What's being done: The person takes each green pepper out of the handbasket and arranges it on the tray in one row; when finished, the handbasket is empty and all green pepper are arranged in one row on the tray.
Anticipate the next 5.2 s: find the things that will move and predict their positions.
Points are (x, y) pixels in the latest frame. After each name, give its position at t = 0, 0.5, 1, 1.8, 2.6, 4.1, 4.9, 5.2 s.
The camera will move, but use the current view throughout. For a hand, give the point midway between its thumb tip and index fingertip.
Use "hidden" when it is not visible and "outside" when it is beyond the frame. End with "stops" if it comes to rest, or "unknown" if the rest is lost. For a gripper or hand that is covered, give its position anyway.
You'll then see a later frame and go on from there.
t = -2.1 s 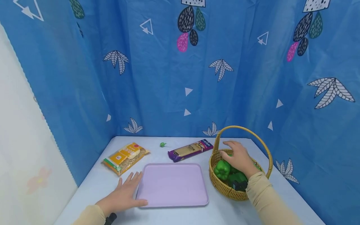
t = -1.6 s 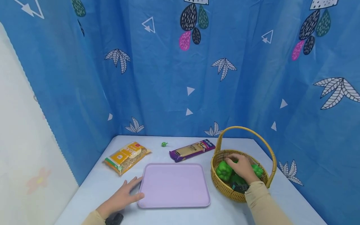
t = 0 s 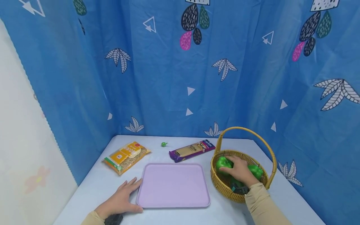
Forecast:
green bell pepper: (223, 165) (206, 154) (157, 160) (150, 164) stops
green bell pepper: (236, 165) (236, 165) (236, 165) (236, 165) (236, 165) (221, 164) stops
right hand: (223, 164) (204, 153) (154, 159) (147, 162) (177, 145) (223, 159) (223, 155) (219, 158)

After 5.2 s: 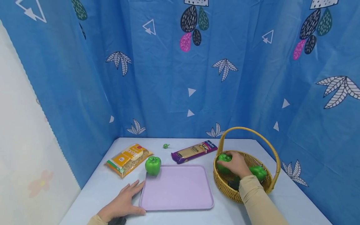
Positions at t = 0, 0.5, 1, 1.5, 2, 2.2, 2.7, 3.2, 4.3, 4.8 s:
green bell pepper: (224, 163) (224, 163) (207, 154) (170, 166) stops
right hand: (222, 159) (223, 157) (204, 150) (166, 163) (164, 163) (164, 163) (164, 162) (169, 156) (229, 174) (229, 175)

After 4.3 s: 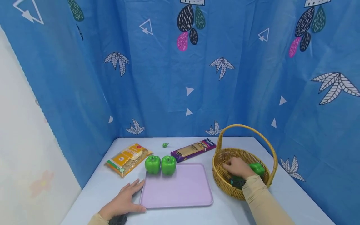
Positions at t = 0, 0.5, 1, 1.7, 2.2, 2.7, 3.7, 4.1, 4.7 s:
stemless green bell pepper: (240, 180) (240, 180) (240, 180) (236, 176) (233, 173) (231, 175) (225, 167) (225, 166) (227, 160)
right hand: (228, 170) (228, 171) (229, 162) (226, 175) (227, 162) (225, 167) (223, 165) (224, 165) (226, 159)

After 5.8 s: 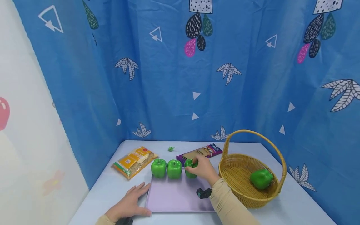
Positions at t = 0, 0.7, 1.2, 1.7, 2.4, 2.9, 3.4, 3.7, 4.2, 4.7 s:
green bell pepper: (262, 179) (262, 179) (262, 179) (268, 176) hidden hidden (235, 171) (236, 171) stops
right hand: (189, 168) (187, 172) (203, 161) (248, 173) (251, 172) (251, 174) (234, 165) stops

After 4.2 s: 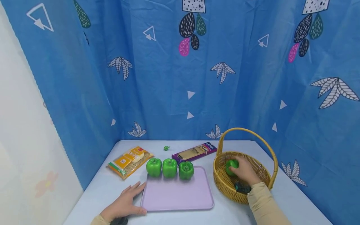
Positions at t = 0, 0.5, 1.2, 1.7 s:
green bell pepper: (232, 167) (231, 165) (228, 165) (206, 158)
right hand: (231, 165) (230, 163) (232, 159) (210, 154)

